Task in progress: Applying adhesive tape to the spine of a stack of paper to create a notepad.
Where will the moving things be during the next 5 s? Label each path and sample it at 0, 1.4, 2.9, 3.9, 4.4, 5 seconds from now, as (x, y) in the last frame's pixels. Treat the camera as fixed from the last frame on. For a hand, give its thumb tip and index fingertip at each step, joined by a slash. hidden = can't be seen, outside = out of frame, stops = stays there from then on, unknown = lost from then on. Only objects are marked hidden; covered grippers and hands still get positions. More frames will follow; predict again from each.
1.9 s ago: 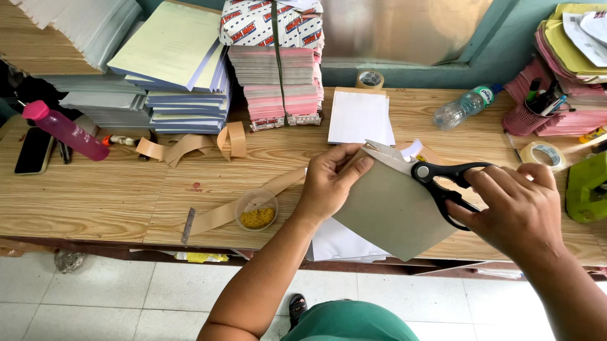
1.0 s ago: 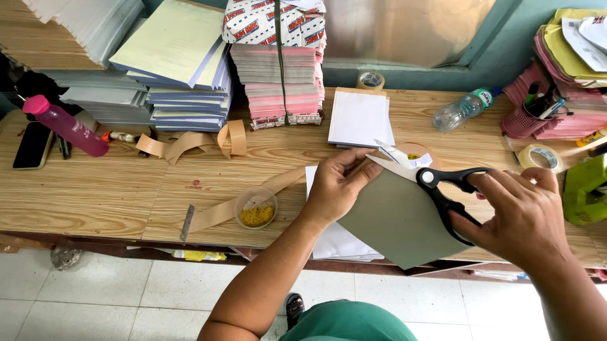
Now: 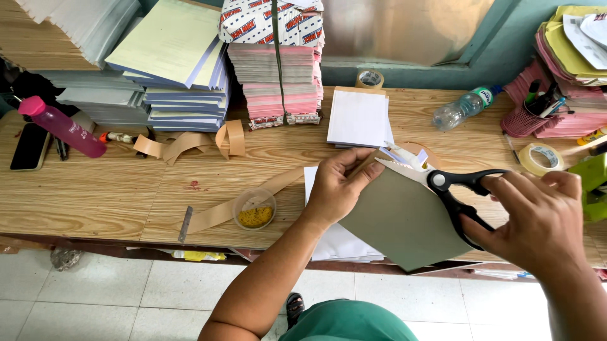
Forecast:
black-handled scissors: (439, 180) (476, 155) (430, 201) stops
white notepad with taped spine and grey back: (403, 214) (400, 205) (355, 224) (349, 217) stops
left hand: (381, 165)/(387, 157) (378, 166)/(379, 163) (313, 109)/(343, 132) (284, 225)/(286, 228) (300, 224)/(298, 224) (288, 252)/(300, 228)
right hand: (462, 210)/(487, 192) (475, 179)/(483, 184) (383, 242)/(372, 227) (398, 194)/(400, 188) (384, 199)/(389, 198) (385, 207)/(384, 209)

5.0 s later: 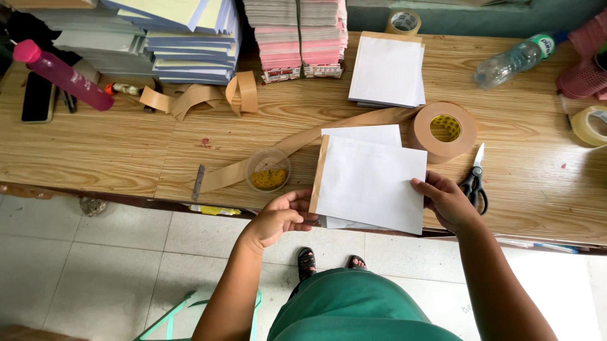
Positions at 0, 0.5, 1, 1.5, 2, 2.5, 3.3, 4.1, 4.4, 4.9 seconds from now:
white notepad with taped spine and grey back: (370, 185) (369, 184) (375, 182) (421, 51) (385, 67) (392, 67) (402, 65) (400, 63) (401, 56) (397, 57)
stack of taped notepads: (387, 71) (387, 71) (387, 71) (387, 71) (387, 71) (387, 71) (405, 72) (402, 75) (403, 72) (396, 78)
left hand: (301, 221)/(315, 195) (316, 199)/(315, 208) (308, 195)/(313, 206) (283, 206)/(291, 202) (268, 223)/(276, 218) (288, 200)/(294, 195) (365, 76)/(357, 73) (372, 76)/(366, 66) (373, 74)/(367, 63) (370, 72)/(358, 65)
right hand: (410, 178)/(408, 179) (413, 179)/(411, 185) (422, 173)/(415, 173) (436, 83)/(442, 82) (391, 95)/(387, 104) (430, 115)/(430, 112) (424, 66)/(443, 52) (432, 74)/(437, 63) (430, 65)/(437, 51) (423, 73)/(435, 60)

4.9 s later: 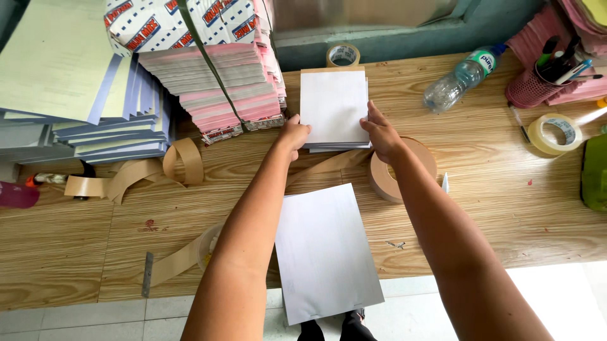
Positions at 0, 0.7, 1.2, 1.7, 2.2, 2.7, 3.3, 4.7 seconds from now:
short strip of brown paper tape: (189, 161) (189, 161) (189, 161) (189, 161) (189, 161) (189, 161) (189, 161) (235, 280)
left hand: (308, 126)/(296, 116) (162, 315)/(156, 286) (215, 320)/(188, 266) (282, 290)/(266, 257) (278, 287)/(268, 257) (263, 290)/(262, 257) (157, 292)/(169, 288) (151, 330)/(156, 317)
right hand: (362, 120)/(373, 102) (438, 233)/(434, 219) (417, 245)/(414, 231) (365, 305)/(378, 264) (369, 303)/(379, 264) (361, 307)/(374, 264) (428, 278)/(422, 264) outside/(212, 338)

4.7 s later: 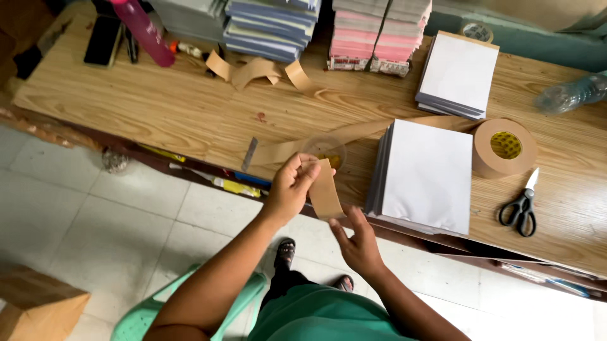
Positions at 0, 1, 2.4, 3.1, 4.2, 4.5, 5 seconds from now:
short strip of brown paper tape: (324, 190) (330, 163) (359, 161) (332, 166) (331, 194) (321, 196) (387, 250)
left hand: (326, 165)/(328, 159) (314, 171)/(330, 163) (329, 162)/(325, 159) (303, 180)/(323, 151) (313, 176)/(331, 168) (309, 179)/(332, 161) (371, 231)/(368, 221)
right hand: (331, 224)/(339, 204) (324, 177)/(335, 177) (333, 166)/(352, 152) (322, 174)/(331, 174) (327, 206)/(333, 208) (339, 210)/(342, 205) (447, 252)/(445, 241)

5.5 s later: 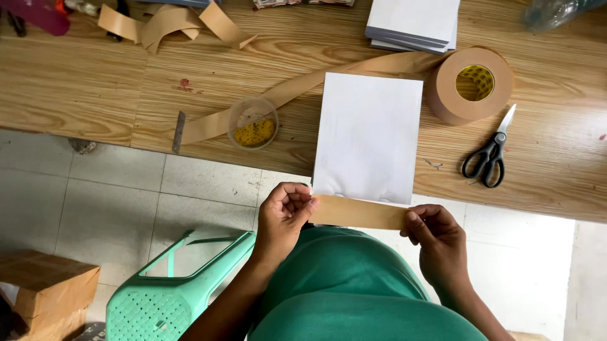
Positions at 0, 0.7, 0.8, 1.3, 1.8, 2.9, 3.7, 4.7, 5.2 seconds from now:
short strip of brown paper tape: (359, 213) (361, 205) (361, 204) (361, 204) (361, 203) (371, 196) (363, 202) (362, 210) (361, 208)
left hand: (315, 202)/(309, 193) (319, 190)/(306, 182) (319, 190)/(306, 182) (319, 188)/(307, 181) (320, 187)/(307, 181) (345, 205)/(343, 174) (349, 224)/(354, 183) (316, 215)/(310, 183) (332, 195)/(336, 195)
right hand: (410, 214)/(409, 216) (411, 200)/(423, 200) (411, 200)/(422, 200) (410, 199)/(422, 198) (411, 198)/(422, 197) (433, 196)/(434, 172) (371, 225)/(382, 187) (397, 212)/(418, 187) (395, 203)/(393, 211)

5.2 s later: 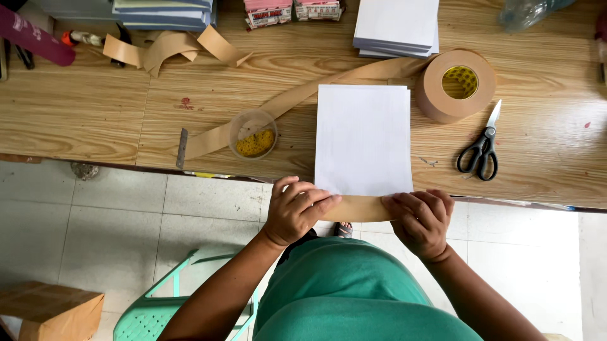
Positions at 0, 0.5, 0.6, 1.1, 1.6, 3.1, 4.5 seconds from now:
white paper pad with grey back: (363, 146) (378, 180) (367, 160) (361, 155) (360, 152) (360, 160) (358, 163)
short strip of brown paper tape: (360, 208) (402, 118) (375, 95) (354, 90) (359, 88) (355, 101) (357, 102)
left hand: (332, 198)/(336, 197) (358, 130)/(354, 106) (344, 111)/(339, 93) (345, 99)/(347, 89) (320, 102)/(316, 91) (343, 103)/(339, 103) (343, 138)/(321, 99)
right hand: (393, 202)/(392, 210) (435, 129)/(444, 120) (410, 116)/(414, 105) (366, 104)/(366, 86) (392, 102)/(399, 93) (372, 105)/(367, 106) (331, 128)/(342, 94)

